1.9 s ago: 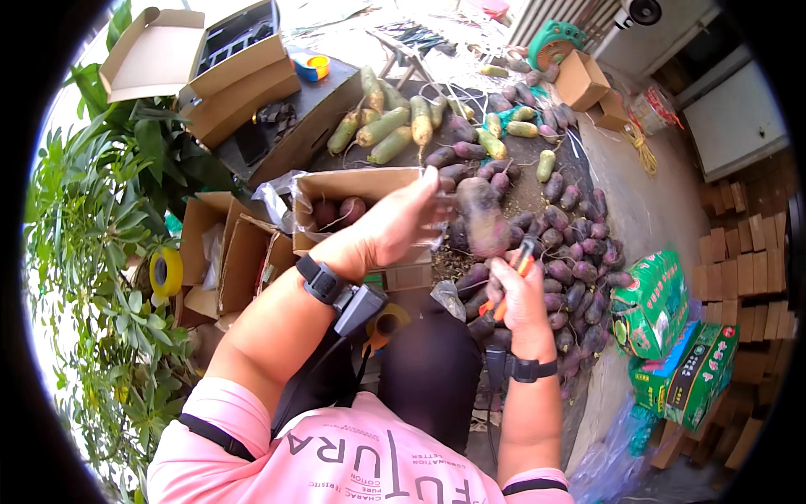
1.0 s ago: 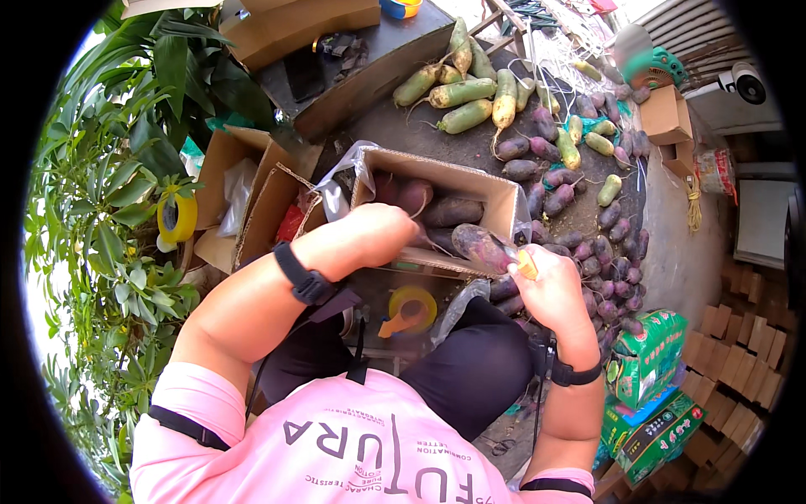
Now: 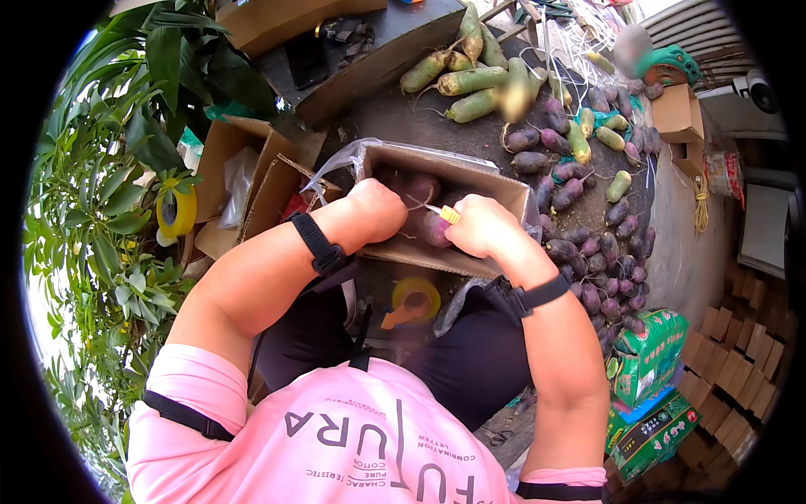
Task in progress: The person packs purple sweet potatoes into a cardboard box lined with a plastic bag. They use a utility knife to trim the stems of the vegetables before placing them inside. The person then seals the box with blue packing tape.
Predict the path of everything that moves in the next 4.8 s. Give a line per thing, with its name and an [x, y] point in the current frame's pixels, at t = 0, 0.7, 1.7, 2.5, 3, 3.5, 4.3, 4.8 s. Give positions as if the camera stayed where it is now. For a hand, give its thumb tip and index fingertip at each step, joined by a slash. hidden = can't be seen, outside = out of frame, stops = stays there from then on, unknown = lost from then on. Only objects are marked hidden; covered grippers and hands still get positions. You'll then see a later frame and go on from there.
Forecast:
orange-handled cutter: [448, 215] [447, 199] [605, 350] [563, 351] [423, 342] [420, 319] stops
clear plastic liner bag: [346, 164] [346, 164] [346, 164] [346, 164] [346, 164] [362, 199] [440, 241] [438, 245]
left hand: [383, 225]/[377, 226] [392, 232]/[394, 228] [419, 220]/[431, 220] [396, 172]/[405, 150] [368, 161]/[380, 130] [372, 166]/[342, 170] [452, 201]/[459, 208] [448, 215]/[460, 207]
right hand: [456, 227]/[465, 232] [448, 217]/[446, 219] [581, 276]/[579, 268] [594, 283]/[583, 284] [419, 299]/[435, 301] [526, 247]/[510, 245] [480, 180]/[451, 182] [461, 185]/[436, 183]

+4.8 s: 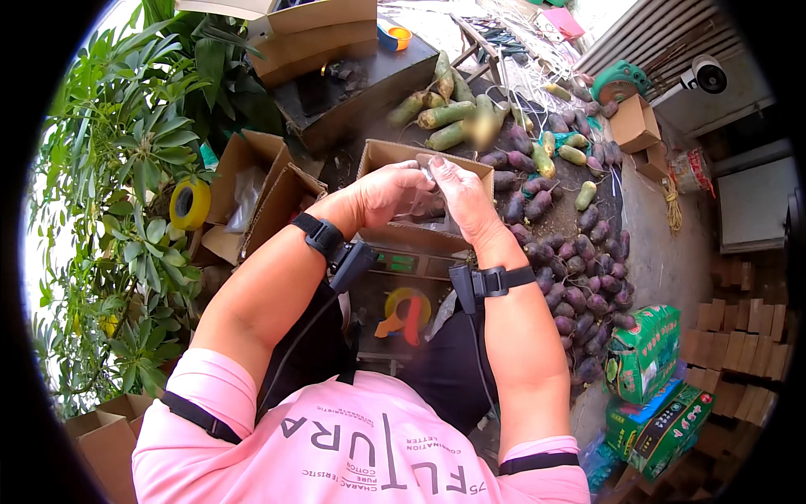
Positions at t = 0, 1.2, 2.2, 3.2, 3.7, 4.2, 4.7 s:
clear plastic liner bag: [426, 202] [417, 197] [425, 200] [422, 209] [425, 213] [425, 215] [430, 222]
left hand: [432, 184]/[441, 183] [402, 138]/[408, 152] [419, 181]/[423, 168] [392, 227]/[391, 224] [413, 184]/[411, 176] [277, 247]/[285, 244] [323, 221]/[317, 216]
right hand: [441, 160]/[422, 166] [448, 193]/[439, 202] [435, 192]/[436, 195] [444, 216]/[450, 191] [424, 240]/[431, 226] [429, 231]/[443, 230] [432, 237]/[445, 246]

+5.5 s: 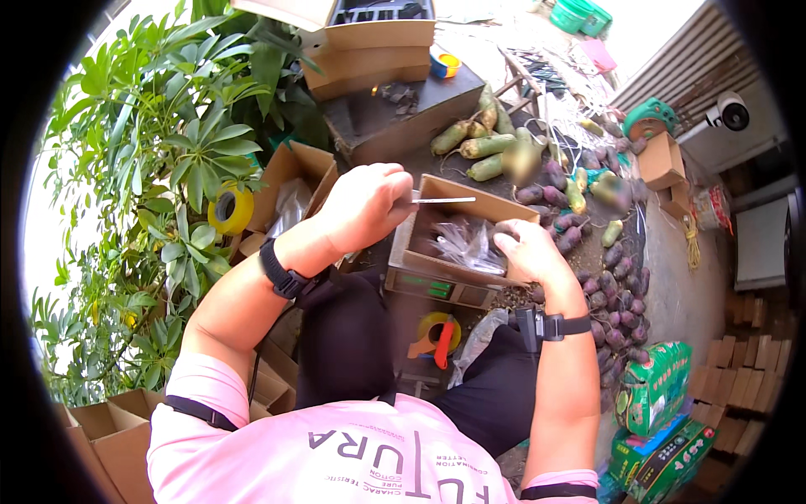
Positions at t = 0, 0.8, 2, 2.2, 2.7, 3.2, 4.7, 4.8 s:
orange-handled cutter: [443, 343] [443, 343] [443, 343] [443, 343] [443, 343] [443, 343] [409, 362] [417, 357]
small red and white card: [441, 200] [484, 238] hidden hidden hidden hidden hidden hidden
left hand: [409, 211]/[396, 203] [421, 222]/[412, 219] [448, 203]/[446, 181] [434, 197]/[424, 187] [463, 272]/[460, 223] [462, 271]/[461, 232] stops
right hand: [497, 241]/[500, 231] [505, 252]/[508, 254] [484, 251]/[526, 263] [484, 242]/[533, 244] [484, 218]/[520, 199] [480, 215]/[518, 196] [412, 378]/[411, 379] [419, 369]/[418, 367]

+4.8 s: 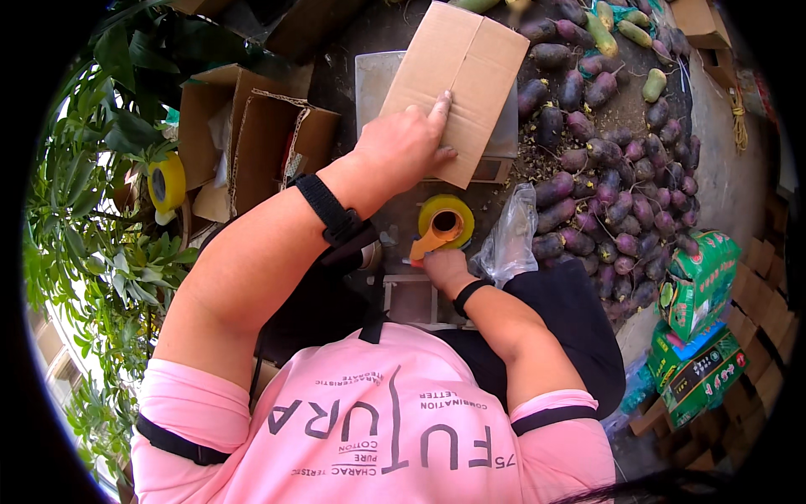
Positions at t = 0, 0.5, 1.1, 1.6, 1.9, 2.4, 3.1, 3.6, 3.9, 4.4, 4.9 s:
blue and orange tape dispenser with yellow roll: [442, 228] [447, 247] [549, 42] [495, 35] [510, 36] [505, 34] [486, 26] [511, 39] [523, 48] [525, 56] [514, 53]
left hand: [448, 151]/[443, 94] [452, 151]/[448, 94] [449, 153]/[453, 102] [445, 89]/[440, 90] outside/[443, 9] outside/[441, 7] outside/[430, 1] outside/[435, 6] [429, 11]/[428, 21] [434, 36]/[433, 43] [439, 42]/[432, 47]
right hand: [434, 266]/[434, 262] [473, 251]/[481, 241] [579, 24]/[570, 32] [519, 16]/[521, 27] [532, 19]/[532, 27] [526, 16]/[529, 27] [505, 7]/[511, 17] [536, 22]/[539, 32] [543, 34]/[553, 44] [523, 35]/[551, 51] [512, 31]/[544, 46]

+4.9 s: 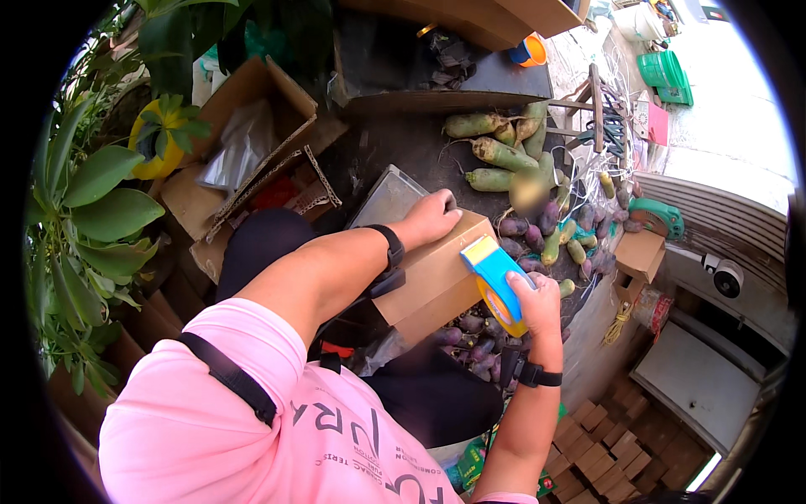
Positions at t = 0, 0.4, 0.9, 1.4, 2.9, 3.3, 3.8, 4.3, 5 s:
blue and orange tape dispenser with yellow roll: [499, 285] [495, 277] [490, 271] [492, 278] [450, 328] [458, 369] [452, 393] [444, 387] [445, 342]
left hand: [454, 212]/[444, 207] [428, 223]/[429, 216] [437, 334]/[453, 296] [428, 321]/[455, 283] [432, 318]/[453, 281] [426, 250]/[427, 246] [437, 354]/[436, 366] [433, 345]/[433, 350] [394, 232]/[381, 222]
right hand: [510, 274]/[517, 284] [507, 265]/[516, 276] [499, 259]/[510, 265] [503, 279]/[511, 279] [432, 319]/[438, 306] [463, 376]/[472, 358] [465, 408]/[475, 384] [462, 403]/[465, 377] [455, 349]/[460, 334]

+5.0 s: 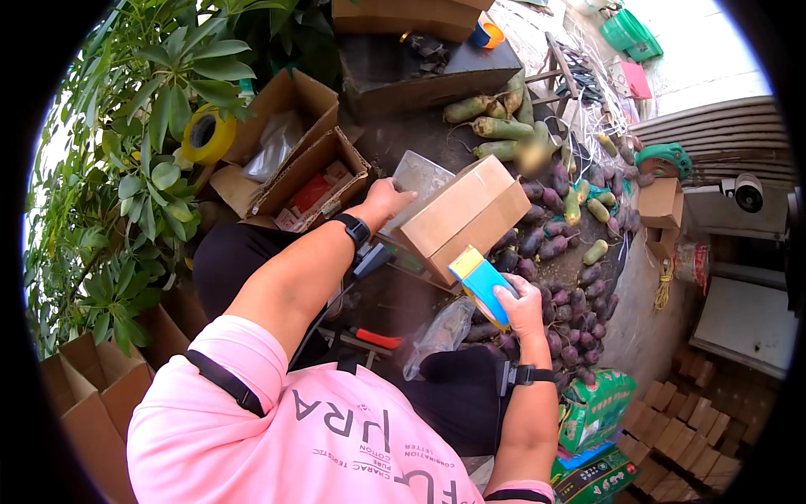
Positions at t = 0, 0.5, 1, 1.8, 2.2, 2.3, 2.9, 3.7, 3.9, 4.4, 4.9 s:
blue and orange tape dispenser with yellow roll: [485, 287] [481, 287] [491, 298] [452, 305] [539, 270] [556, 247] [485, 302] [503, 321] [491, 321] [481, 312] [516, 267]
left hand: [417, 196]/[405, 194] [421, 210]/[418, 185] [430, 265]/[464, 230] [434, 194]/[429, 182] [399, 268]/[393, 254] [417, 262]/[414, 249] [454, 262]/[449, 225] [437, 262]/[440, 266] [450, 261]/[469, 289] [435, 247]/[453, 276] [383, 181]/[388, 185]
right hand: [496, 289]/[499, 277] [492, 290]/[495, 279] [504, 305]/[507, 291] [431, 281]/[453, 259] [513, 243]/[530, 220] [522, 225]/[532, 197] [485, 297]/[499, 288] [522, 336]/[522, 311] [510, 334]/[510, 308] [501, 320]/[499, 298] [531, 270]/[531, 255]

